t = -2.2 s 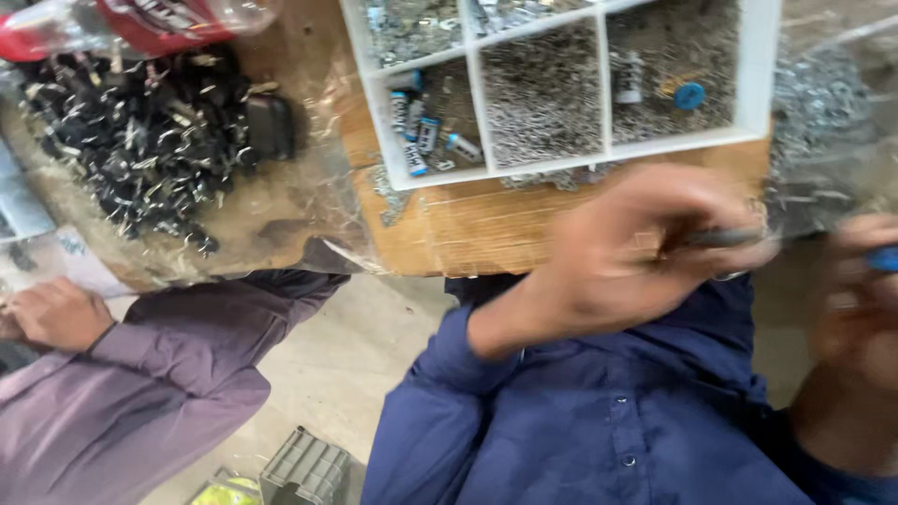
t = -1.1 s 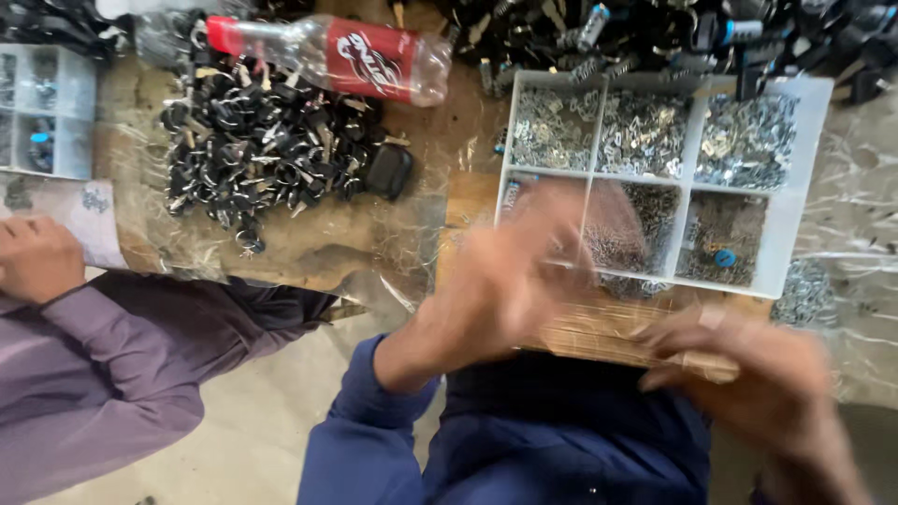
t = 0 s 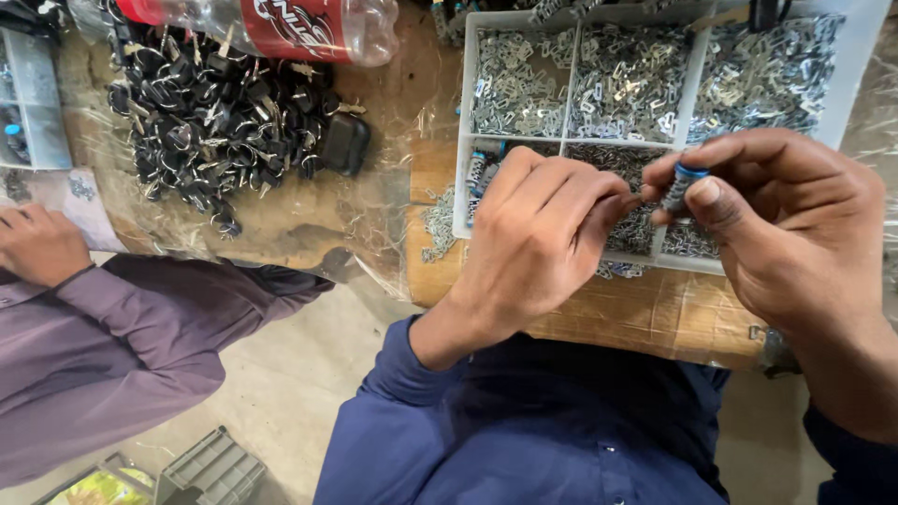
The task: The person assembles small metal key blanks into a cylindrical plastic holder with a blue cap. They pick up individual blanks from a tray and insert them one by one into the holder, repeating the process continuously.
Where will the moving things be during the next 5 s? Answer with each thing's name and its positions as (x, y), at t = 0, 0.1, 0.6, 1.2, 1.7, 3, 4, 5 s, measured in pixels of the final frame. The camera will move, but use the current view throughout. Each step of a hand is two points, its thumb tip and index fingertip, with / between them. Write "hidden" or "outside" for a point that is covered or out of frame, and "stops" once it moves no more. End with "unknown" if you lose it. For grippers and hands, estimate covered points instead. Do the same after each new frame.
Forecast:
lock cylinder with blue cap: (682, 189) (678, 182) (670, 205) (672, 207) (656, 206) (666, 200) stops
left hand: (620, 202)/(619, 188) (628, 206)/(625, 188) (647, 204)/(635, 197) (635, 213)/(634, 191) (624, 212)/(623, 194) (640, 216)/(636, 203) (641, 213)/(636, 201) (637, 216)/(630, 198)
right hand: (692, 180)/(684, 156) (687, 197)/(690, 160) (664, 227)/(692, 195) (668, 222)/(694, 186) (666, 226)/(687, 185) (664, 226)/(690, 192) (667, 220)/(697, 178) (665, 218)/(693, 181)

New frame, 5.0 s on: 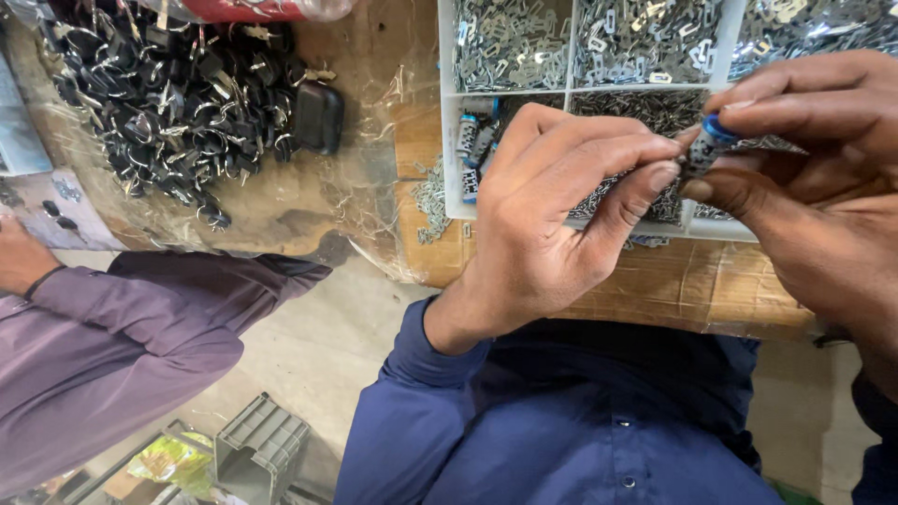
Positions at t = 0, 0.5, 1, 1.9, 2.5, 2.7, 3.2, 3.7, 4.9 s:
lock cylinder with blue cap: (706, 146) (706, 147) (697, 158) (709, 156) (704, 172) (710, 163) (696, 165) (711, 142) (672, 193)
left hand: (667, 171)/(658, 149) (657, 167)/(650, 154) (668, 175)/(655, 161) (676, 174)/(671, 162) (684, 180)/(674, 168) (669, 183)/(668, 161) (657, 188)/(644, 172) (653, 164)/(658, 139) (654, 187)/(643, 168)
right hand: (701, 166)/(739, 115) (703, 168)/(740, 120) (697, 175)/(715, 140) (690, 175)/(725, 136) (683, 197)/(732, 168) (687, 183)/(747, 147) (684, 179)/(720, 154) (706, 164)/(740, 113) (680, 201)/(695, 166)

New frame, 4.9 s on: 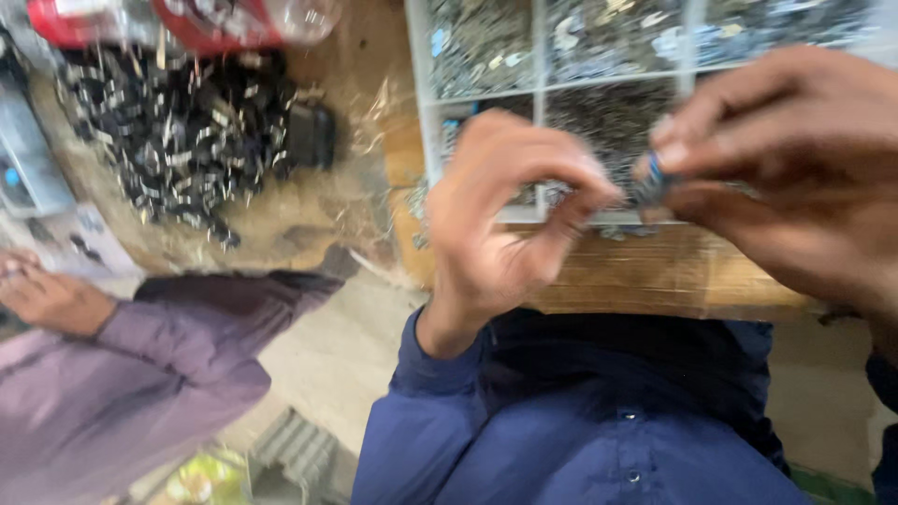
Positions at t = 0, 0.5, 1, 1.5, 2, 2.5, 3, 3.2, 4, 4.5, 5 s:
lock cylinder with blue cap: (651, 178) (866, 370) (779, 374) outside outside (671, 361) (661, 388) (656, 375) (662, 381) (827, 407) (759, 385)
black-headed keys on a ring: hidden hidden hidden outside (857, 291) stops
left hand: (630, 174)/(612, 156) outside outside outside (609, 323)/(639, 306) (615, 320)/(609, 270) (610, 322)/(607, 285) (584, 335)/(598, 326) (639, 398)/(668, 393) (769, 324)/(798, 255) (647, 339)/(680, 324)
right hand: (661, 186)/(670, 149) (835, 389)/(880, 383) (766, 392)/(801, 378) outside (878, 353)/outside (665, 380)/(680, 345) (656, 394)/(666, 367) (650, 387)/(662, 357) (660, 403)/(668, 364) (798, 421)/(850, 398) (747, 401)/(772, 369)

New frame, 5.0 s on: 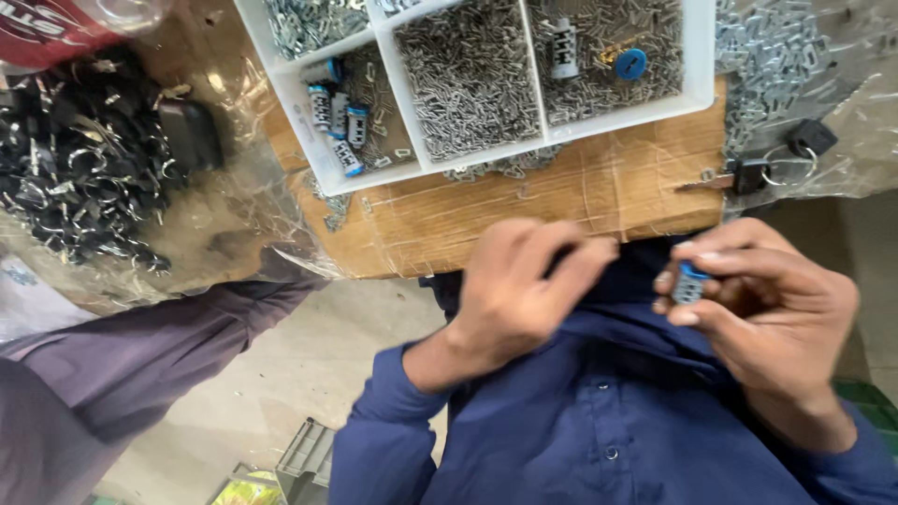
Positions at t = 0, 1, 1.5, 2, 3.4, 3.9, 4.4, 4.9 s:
lock cylinder with blue cap: (689, 283) (621, 295) (669, 270) (644, 290) (656, 278) (593, 305) (619, 292) (586, 281)
left hand: (573, 261)/(596, 237) (513, 257)/(520, 239) (502, 313)/(495, 304) (509, 251)/(513, 232) (550, 268)/(557, 251) (561, 331)/(580, 320) (520, 261)/(511, 226) (533, 308)/(544, 301)
right hand: (681, 302)/(698, 264) (616, 313)/(621, 272) (658, 296)/(686, 248) (638, 307)/(650, 267) (651, 295)/(662, 252) (596, 321)/(594, 289) (612, 305)/(614, 261) (586, 305)/(588, 261)

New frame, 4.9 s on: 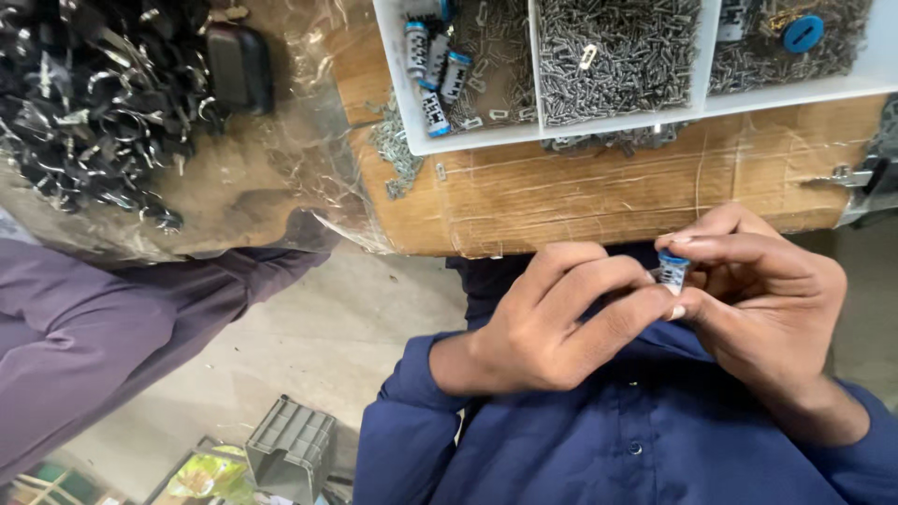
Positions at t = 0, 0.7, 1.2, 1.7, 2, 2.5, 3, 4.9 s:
lock cylinder with blue cap: (671, 272) (666, 280) (675, 265) (704, 282) (685, 280) (651, 274) (665, 273) hidden
left hand: (623, 296)/(654, 289) (637, 275)/(635, 234) (546, 240)/(554, 227) (597, 246)/(606, 216) (529, 275)/(525, 267) (629, 294)/(638, 289) (639, 302)/(678, 290) (459, 30)/(463, 10)
right hand: (668, 297)/(676, 250) (665, 318)/(667, 265) (673, 293)/(684, 240) (701, 311)/(716, 261) (682, 301)/(688, 250) (650, 292)/(661, 244) (664, 298)/(678, 247) (738, 38)/outside

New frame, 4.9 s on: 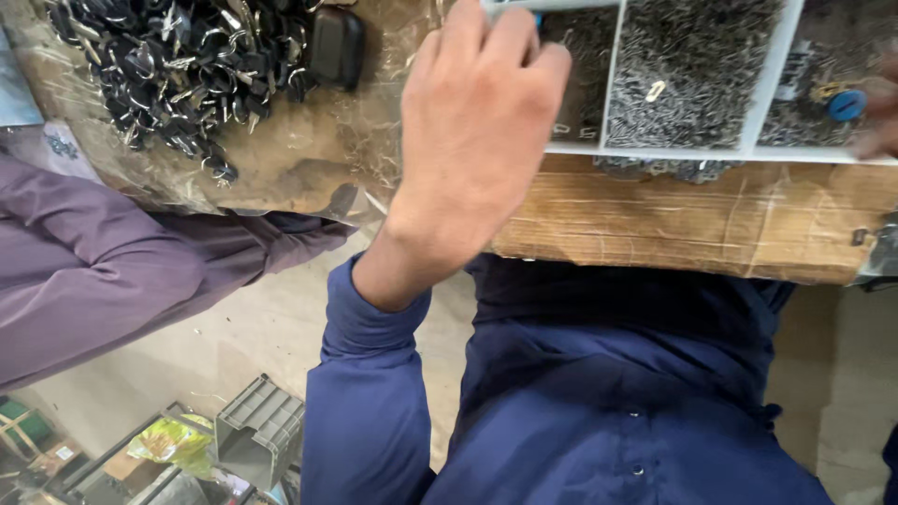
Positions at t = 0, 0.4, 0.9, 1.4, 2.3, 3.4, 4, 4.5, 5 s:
lock cylinder with blue cap: hidden (820, 15) (799, 25) (778, 46) (790, 56) (746, 93) (759, 78) (778, 43) (782, 49)
left hand: (549, 54)/(557, 38) (660, 112)/(669, 68) (689, 71)/(703, 37) (730, 65)/(713, 59) (714, 82)/(700, 55) (727, 80)/(713, 65) (717, 90)/(690, 80) (699, 82)/(704, 45) (715, 63)/(721, 29)
right hand: (788, 104)/(829, 12) (807, 22)/outside (770, 63)/outside (757, 87)/(835, 5) (752, 103)/(807, 42) (713, 131)/(795, 66) (731, 118)/(776, 66) (752, 90)/(818, 11) (757, 94)/(823, 20)

